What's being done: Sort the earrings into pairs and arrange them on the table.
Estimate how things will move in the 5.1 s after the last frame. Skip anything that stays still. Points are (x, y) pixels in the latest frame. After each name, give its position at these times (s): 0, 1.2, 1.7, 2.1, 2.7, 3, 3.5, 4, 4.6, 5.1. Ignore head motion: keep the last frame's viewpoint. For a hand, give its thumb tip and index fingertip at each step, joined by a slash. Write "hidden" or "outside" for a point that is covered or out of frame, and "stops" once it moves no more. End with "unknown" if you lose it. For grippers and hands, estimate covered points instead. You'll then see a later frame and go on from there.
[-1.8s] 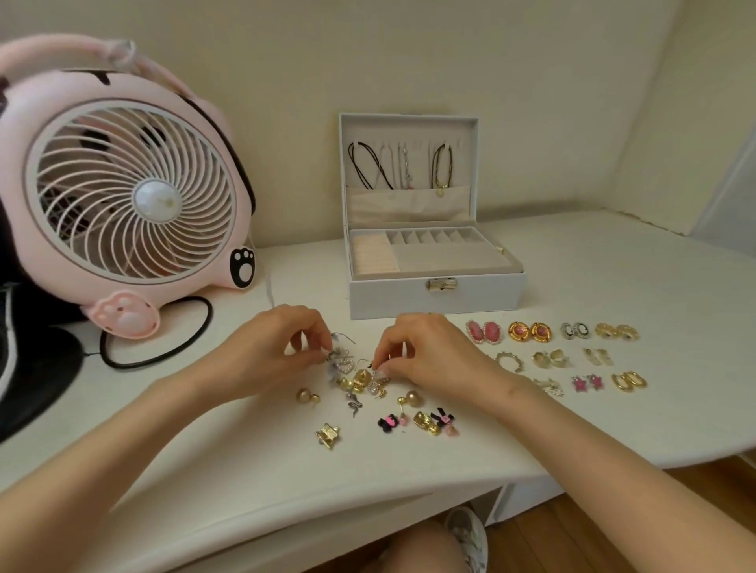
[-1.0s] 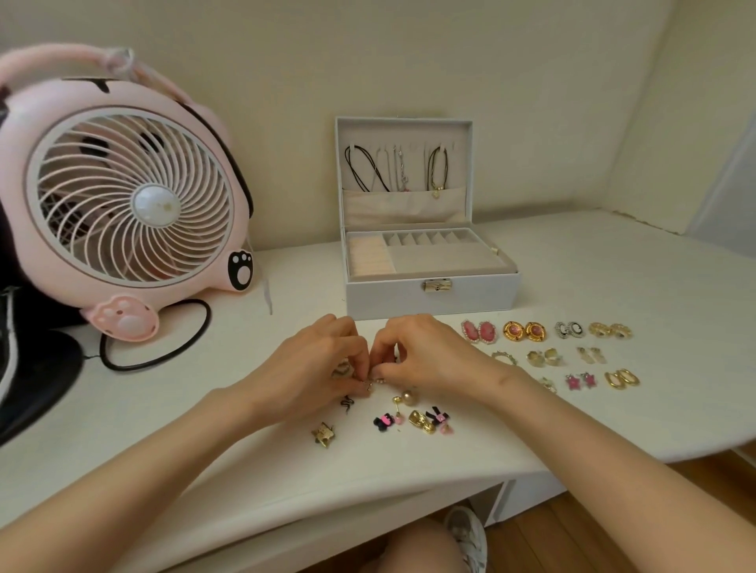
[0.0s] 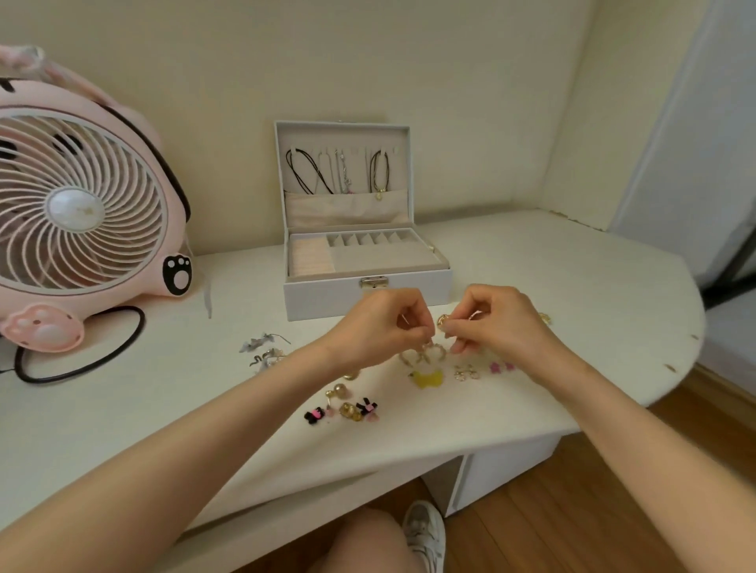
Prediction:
small rhinestone earring: (426, 340) (552, 342) (546, 338) stops
small rhinestone earring: (443, 321) (567, 347) (558, 340) stops
black and hot pink charm earring: (317, 415) (317, 415) (317, 415) (317, 415) (317, 415) (317, 415) (313, 417) (319, 412) (318, 415) (298, 386)
black bow earring with pink bead: (367, 409) (367, 409) (367, 409) (367, 409) (367, 409) (367, 409) (370, 412) (378, 386) (372, 349) (363, 356)
left hand: (432, 332)/(431, 332) (557, 339)/(555, 335) (551, 334)/(547, 327) (547, 319)/(542, 315) (498, 326)/(497, 327) (434, 339)/(432, 340) (340, 415)/(335, 403) (328, 431)/(327, 408) (337, 405)/(328, 401) (310, 373)/(307, 377)
right hand: (445, 328)/(456, 329) (566, 343)/(560, 332) (564, 338)/(549, 321) (565, 325)/(549, 312) (506, 314)/(489, 308) (447, 334)/(435, 331) (364, 425)/(357, 413) (360, 381)/(367, 379) (352, 336)/(358, 338) (343, 339)/(352, 345)

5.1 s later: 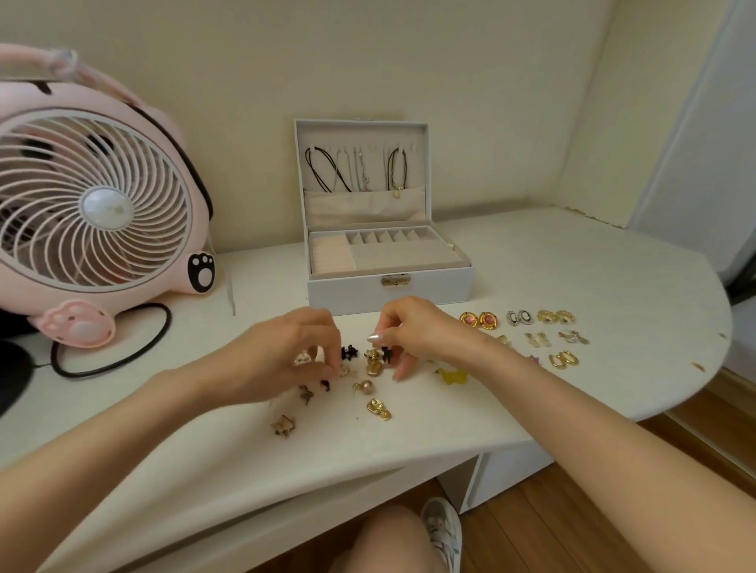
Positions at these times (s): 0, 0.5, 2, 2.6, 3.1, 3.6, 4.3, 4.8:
black and hot pink charm earring: (325, 383) (252, 334) (363, 366) (370, 352) (379, 347) stops
black bow earring with pink bead: (387, 353) (318, 354) (388, 361) (398, 345) (397, 346) (399, 342) (406, 333) (404, 325)
square gold earring: (373, 356) (308, 353) hidden hidden hidden hidden hidden hidden
gold oval earring: (374, 369) (308, 371) hidden hidden hidden hidden hidden hidden
left hand: (338, 369)/(335, 373) (263, 317)/(252, 317) (374, 353)/(373, 350) (378, 338)/(376, 334) (384, 353)/(381, 339) (378, 352)/(377, 334) (377, 322)/(378, 318) (379, 315)/(383, 316)
right hand: (367, 336)/(377, 342) (306, 336)/(313, 343) (384, 358)/(382, 351) (405, 333)/(386, 335) (406, 337)/(387, 340) (414, 325)/(390, 326) (401, 319)/(397, 321) (407, 317)/(396, 318)

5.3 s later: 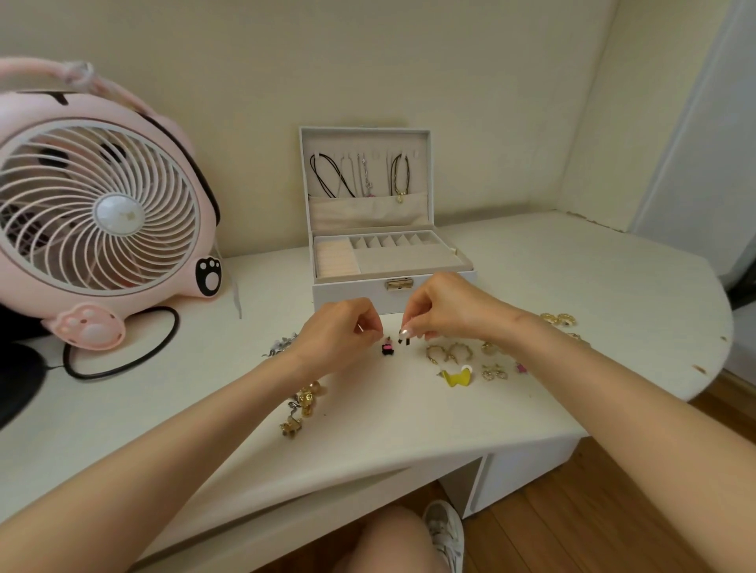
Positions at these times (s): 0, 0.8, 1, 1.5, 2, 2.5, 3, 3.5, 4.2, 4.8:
pale blue flower dangle earring: hidden hidden hidden hidden hidden hidden (268, 360) (265, 353) (272, 323) (305, 325)
pale blue flower dangle earring: (282, 343) (282, 343) (282, 343) (282, 343) (282, 343) (288, 334) (296, 332) (320, 319) (330, 318) (365, 325)
left hand: (376, 329)/(379, 330) (395, 344)/(387, 336) (397, 340)/(389, 330) (387, 332)/(382, 323) (302, 328)/(303, 321) (291, 336)/(280, 332) (272, 365)/(271, 355) (270, 341)/(257, 341) (265, 309)/(257, 314) (301, 329)/(331, 331)
right hand: (402, 333)/(405, 333) (402, 346)/(395, 334) (404, 335)/(393, 328) (409, 328)/(403, 323) (341, 322)/(340, 321) (292, 333)/(290, 324) (314, 323)/(307, 325) (329, 325)/(314, 319) (335, 320)/(322, 313) (363, 332)/(364, 324)

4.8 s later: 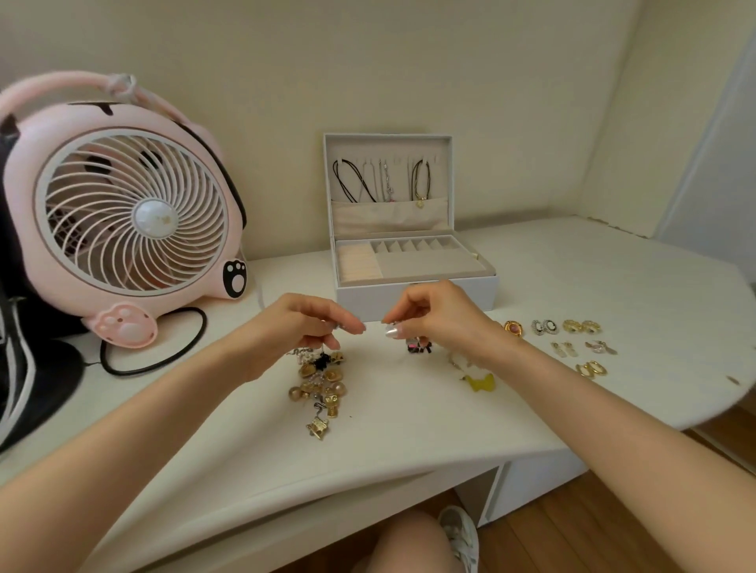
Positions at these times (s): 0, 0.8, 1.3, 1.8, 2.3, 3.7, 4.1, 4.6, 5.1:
pale blue flower dangle earring: (332, 327) (413, 357) (428, 403) (423, 372) stops
pale blue flower dangle earring: (393, 328) (455, 360) (461, 395) (443, 371) stops
black flower dangle earring: (319, 363) (319, 363) (319, 363) (319, 363) hidden (306, 357) (304, 331) (352, 332) (388, 345)
black flower dangle earring: (326, 358) (326, 358) (326, 358) (326, 358) hidden (320, 357) (330, 328) (385, 328) (410, 350)
left hand: (327, 332)/(356, 334) (412, 351)/(417, 346) (431, 383)/(422, 377) (421, 352)/(417, 354) (380, 323)/(381, 326) (310, 349)/(302, 345) (307, 317)/(310, 313) (354, 330)/(358, 320) (393, 336)/(393, 337)
right hand: (388, 335)/(388, 328) (446, 359)/(440, 346) (446, 377)/(448, 376) (433, 348)/(431, 349) (404, 331)/(403, 331) (320, 362)/(315, 350) (332, 331)/(333, 323) (387, 330)/(371, 315) (407, 350)/(393, 341)

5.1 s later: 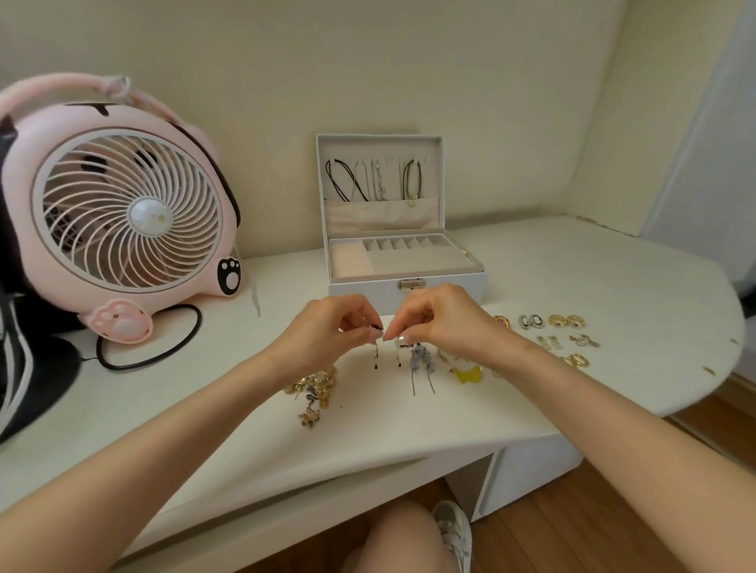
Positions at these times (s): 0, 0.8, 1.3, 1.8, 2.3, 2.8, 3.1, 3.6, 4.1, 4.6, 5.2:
black flower dangle earring: (377, 338) (378, 354) (375, 345) stops
pearl heart earring: (293, 349) (293, 349) (293, 349) (293, 349) (293, 349) (293, 347) (285, 332) (286, 324) (327, 340) (365, 382) (377, 393)
pearl heart earring: (310, 372) (310, 372) (310, 372) (310, 372) (310, 372) (310, 372) (310, 370) (310, 349) (375, 334) (401, 380) (405, 385)
left hand: (383, 330)/(382, 330) (384, 345)/(377, 343) (385, 333)/(376, 328) (323, 306)/(331, 307) (285, 323)/(293, 323) (295, 344)/(282, 338) (289, 330)/(277, 323) (283, 326)/(302, 319) (349, 326)/(349, 328) (384, 368)/(381, 365) (396, 382)/(385, 370)
right hand: (396, 343)/(383, 334) (400, 349)/(370, 288) (391, 337)/(362, 288) (375, 326)/(351, 290) (333, 329)/(319, 323) (312, 334)/(302, 331) (302, 369)/(301, 358) (309, 350)/(306, 340) (372, 334)/(360, 327) (396, 378)/(386, 370) (410, 377)/(394, 357)

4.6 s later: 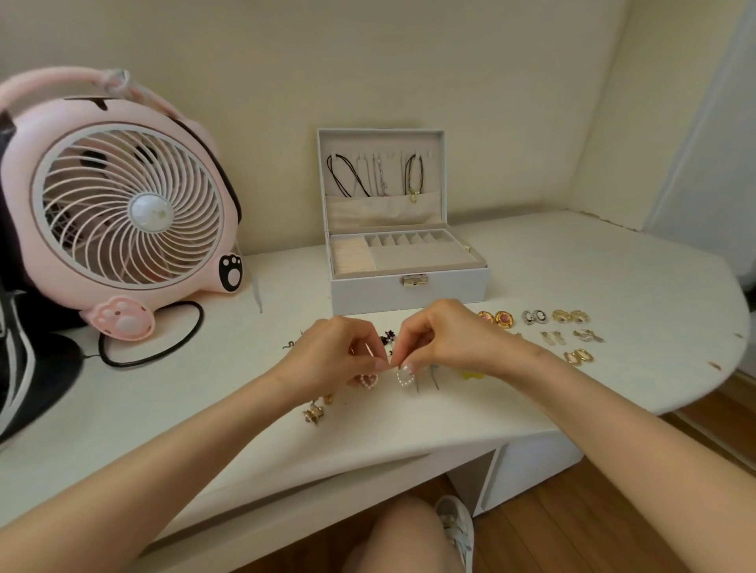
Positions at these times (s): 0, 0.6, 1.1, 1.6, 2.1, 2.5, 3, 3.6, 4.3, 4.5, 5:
pearl heart earring: (369, 378) (381, 389) (384, 385) (384, 386) (384, 386) (384, 386) (384, 386) (384, 386) (384, 386) hidden hidden
square gold earring: (313, 415) (313, 415) (313, 415) (313, 415) (313, 415) (313, 415) (313, 415) (313, 415) (362, 375) (385, 381) (392, 412)
square gold earring: (328, 339) (328, 339) (328, 339) (328, 339) (328, 339) (326, 340) (326, 340) (334, 341) (390, 351) (411, 386) (416, 404)
left hand: (388, 364)/(385, 361) (400, 378)/(388, 366) (406, 372)/(383, 361) (369, 337)/(355, 336) (304, 327)/(304, 324) (290, 329)/(293, 332) (298, 345)/(296, 341) (324, 434)/(326, 407) (369, 369)/(365, 373) (389, 385)/(385, 377) (399, 404)/(400, 399)
right hand: (400, 374)/(390, 367) (414, 373)/(398, 353) (411, 373)/(398, 348) (400, 350)/(383, 337) (340, 329)/(322, 322) (325, 340)/(321, 331) (327, 331)/(320, 333) (337, 336)/(324, 336) (395, 359)/(383, 348) (410, 395)/(404, 383) (413, 410)/(406, 396)

